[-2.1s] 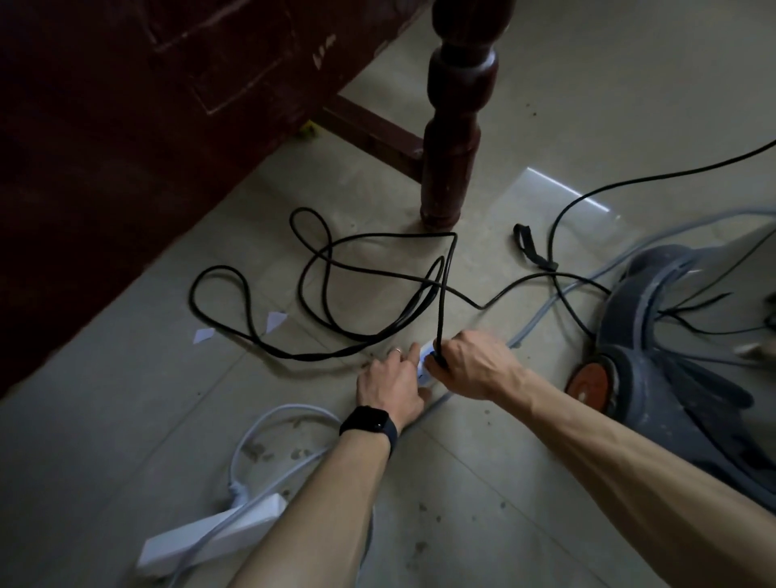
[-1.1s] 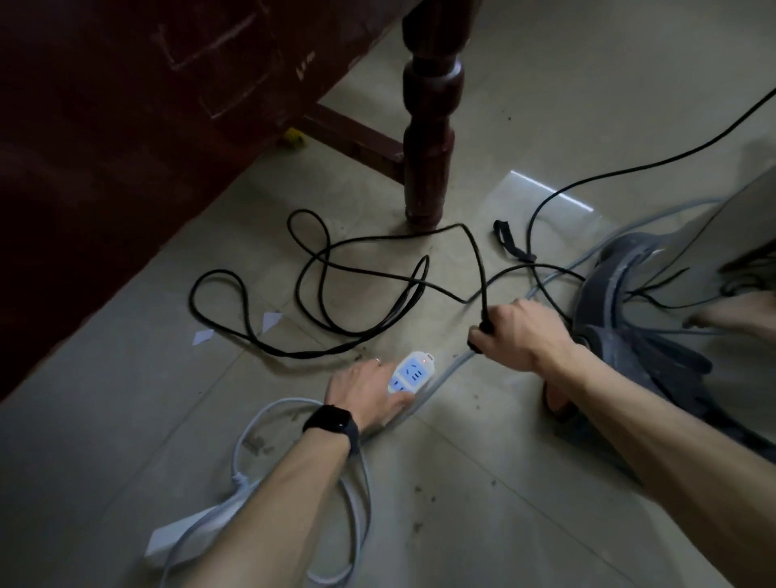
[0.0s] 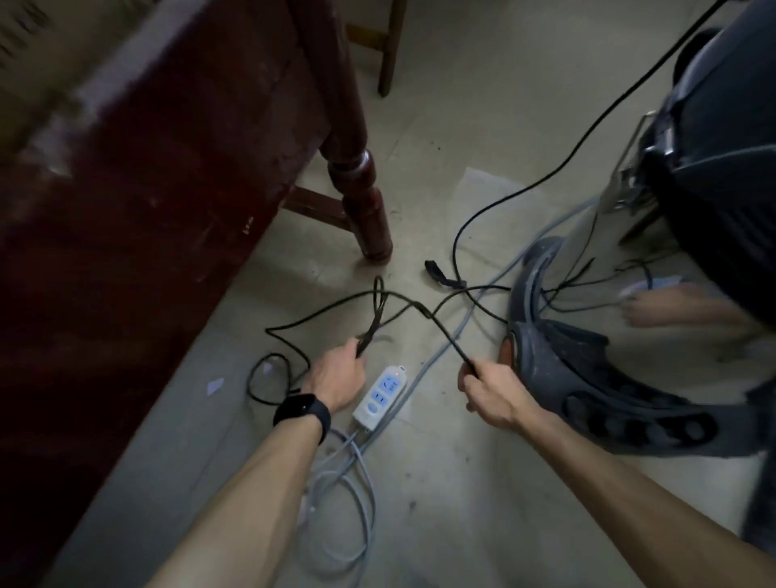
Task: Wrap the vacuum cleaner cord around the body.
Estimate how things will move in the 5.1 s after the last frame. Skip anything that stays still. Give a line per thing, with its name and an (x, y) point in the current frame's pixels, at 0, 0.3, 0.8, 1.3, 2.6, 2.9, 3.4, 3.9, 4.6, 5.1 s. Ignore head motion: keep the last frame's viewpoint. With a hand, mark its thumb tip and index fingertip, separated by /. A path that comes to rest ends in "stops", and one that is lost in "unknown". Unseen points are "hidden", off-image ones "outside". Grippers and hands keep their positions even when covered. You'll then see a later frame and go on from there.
black power cord with plug: (376, 321) (387, 358) hidden hidden hidden hidden hidden hidden hidden hidden
left hand: (362, 353)/(358, 353) (396, 365)/(405, 378) unknown
right hand: (468, 377)/(465, 388) (489, 492)/(463, 468) unknown

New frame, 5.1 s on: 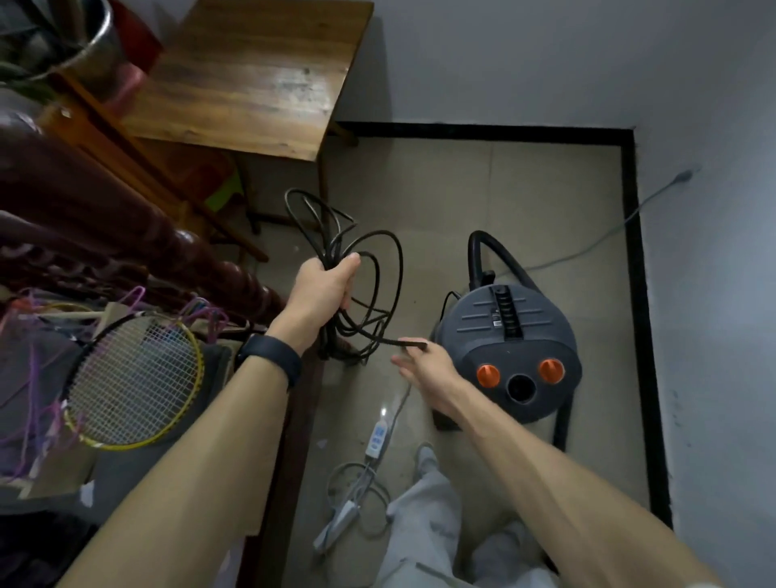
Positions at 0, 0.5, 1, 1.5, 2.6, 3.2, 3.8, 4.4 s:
black power cord with plug: (346, 281) (341, 242) (337, 244) (317, 209) (426, 268) (531, 333) (540, 349) (527, 334)
left hand: (356, 254)/(353, 277) (350, 243)/(350, 250) (324, 213)/(333, 225) (314, 173)/(322, 187) (456, 256)/(445, 273) (553, 369)/(549, 369) (547, 391)/(544, 353) (507, 372)/(523, 331)
right hand: (407, 352)/(394, 349) (422, 378)/(427, 379) (379, 342)/(379, 334) (443, 287)/(456, 260) (455, 288)/(444, 281) (595, 328)/(574, 339) (563, 392)/(561, 399) (561, 337)/(556, 336)

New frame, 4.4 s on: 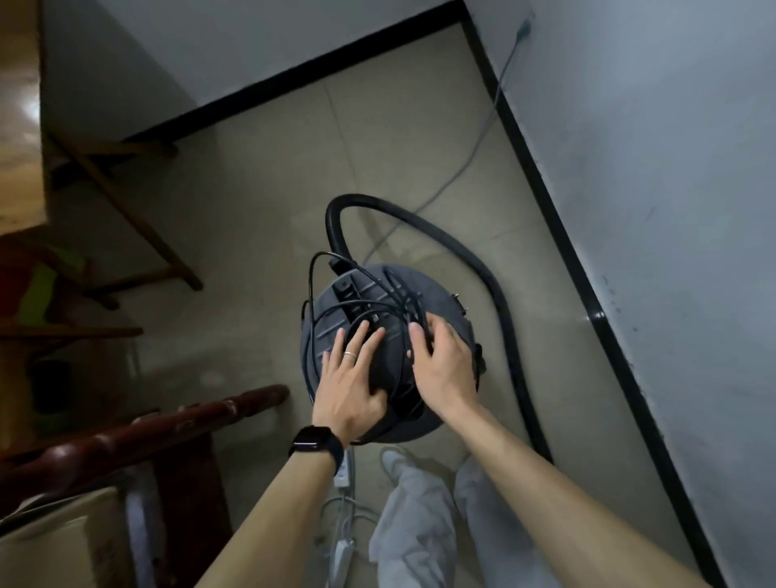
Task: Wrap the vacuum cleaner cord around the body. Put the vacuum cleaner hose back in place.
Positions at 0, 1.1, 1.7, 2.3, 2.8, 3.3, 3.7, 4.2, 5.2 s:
black power cord with plug: (382, 333) (391, 338) (381, 351) stops
black ribbed vacuum hose: (500, 303) (500, 303) (500, 303) (482, 378) (491, 354) (555, 359) (498, 253) (400, 174) (369, 284)
left hand: (378, 392)/(380, 328) (394, 390)/(386, 359) (595, 556)/(608, 533) (569, 565)/(583, 556) (614, 584)/(619, 584) outside (137, 25)/(58, 34) (95, 190)/(110, 200) (287, 300)/(288, 294)
right hand: (415, 325)/(415, 320) (448, 408)/(483, 366) outside outside outside outside (463, 339)/(486, 312) (431, 164)/(436, 134) (310, 278)/(313, 253)

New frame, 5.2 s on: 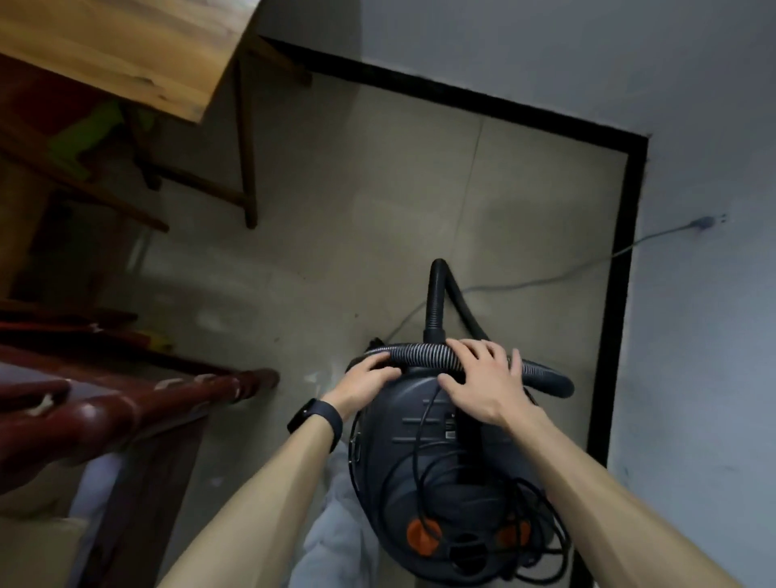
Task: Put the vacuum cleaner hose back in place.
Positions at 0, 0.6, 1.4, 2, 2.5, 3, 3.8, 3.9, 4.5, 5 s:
black power cord with plug: (473, 495) (473, 495) (473, 495) (473, 495) (473, 495) (473, 495) (493, 490) (479, 465) (337, 314) (276, 248)
gray vacuum cleaner with orange knobs: (449, 473) (449, 473) (449, 473) (449, 473) (449, 473) (474, 495) (487, 463) (477, 444) (344, 309) (284, 262)
black ribbed vacuum hose: (436, 356) (448, 353) (465, 371) (483, 376) (483, 373) (483, 373) (480, 324) (473, 299) (296, 199) (187, 184)
left hand: (398, 371)/(390, 353) (428, 360)/(429, 333) (460, 365)/(450, 360) (468, 377)/(461, 360) (448, 423)/(452, 393) (441, 429)/(438, 389) (431, 379)/(429, 337) (416, 358)/(413, 316) (261, 269)/(243, 235) (182, 267)/(159, 240)
right hand: (440, 370)/(447, 338) (461, 363)/(452, 338) (484, 370)/(482, 359) (509, 391)/(514, 380) (484, 427)/(483, 445) (464, 454)/(474, 449) (467, 404)/(468, 406) (454, 382)/(456, 385) (301, 267)/(313, 261) (217, 242)/(221, 236)

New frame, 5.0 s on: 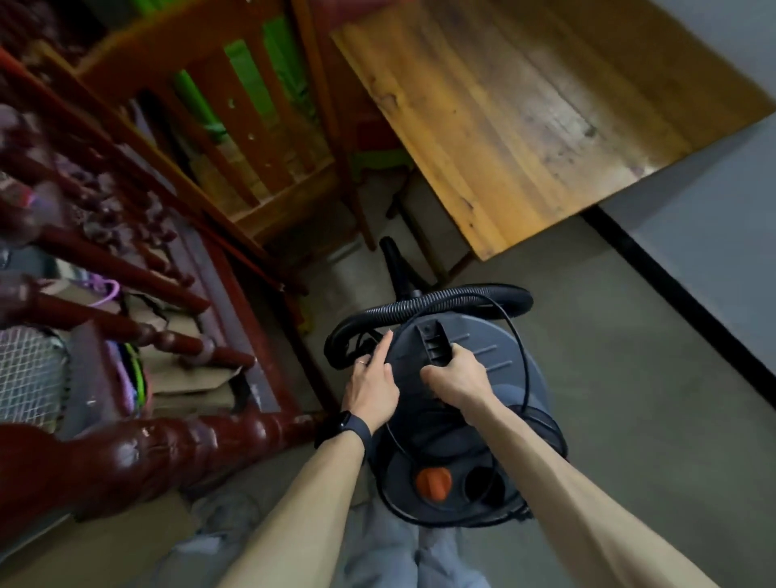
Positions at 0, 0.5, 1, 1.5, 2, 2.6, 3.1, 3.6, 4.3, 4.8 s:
black power cord with plug: (473, 430) (432, 372) (424, 357) (420, 344) (387, 312) (363, 278) (360, 268) (352, 244) stops
gray vacuum cleaner with orange knobs: (458, 415) (422, 356) (404, 340) (404, 339) (377, 301) (348, 263) (339, 253) (321, 234) (303, 160) (303, 160)
black ribbed vacuum hose: (436, 301) (409, 266) (390, 255) (397, 256) (380, 230) (353, 200) (346, 195) (305, 194) (357, 209) (331, 153)
left hand: (386, 362)/(387, 327) (369, 350)/(361, 323) (367, 345)/(342, 329) (417, 382)/(372, 330) (379, 342)/(340, 289) (354, 305)/(314, 255) (349, 296)/(316, 245) (357, 282)/(318, 239) (365, 274)/(328, 219) (361, 273)/(323, 226)
right hand: (427, 371)/(431, 362) (393, 325)/(402, 320) (390, 299)/(401, 284) (453, 347)/(497, 330) (421, 313)/(461, 297) (393, 268)/(431, 252) (389, 262)/(427, 251) (377, 179)/(393, 187) (348, 204)/(358, 217) (325, 147)/(344, 155)

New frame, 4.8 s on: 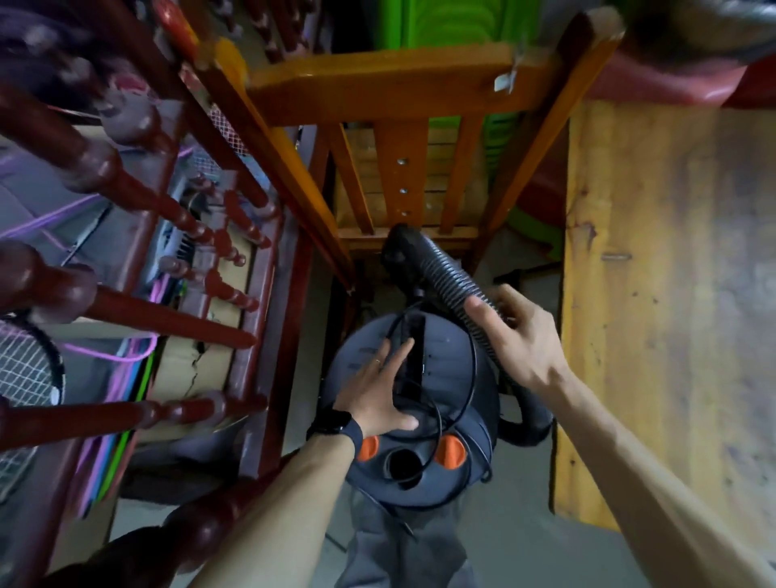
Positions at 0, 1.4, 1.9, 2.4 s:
black ribbed vacuum hose: (470, 306) (417, 343) (417, 354) (420, 368)
left hand: (415, 423)/(412, 339) (399, 362)/(376, 355) (398, 398)/(360, 350) (394, 416)/(371, 351)
right hand: (468, 301)/(483, 322) (406, 337)/(420, 340) (424, 411)/(455, 346) (430, 420)/(459, 369)

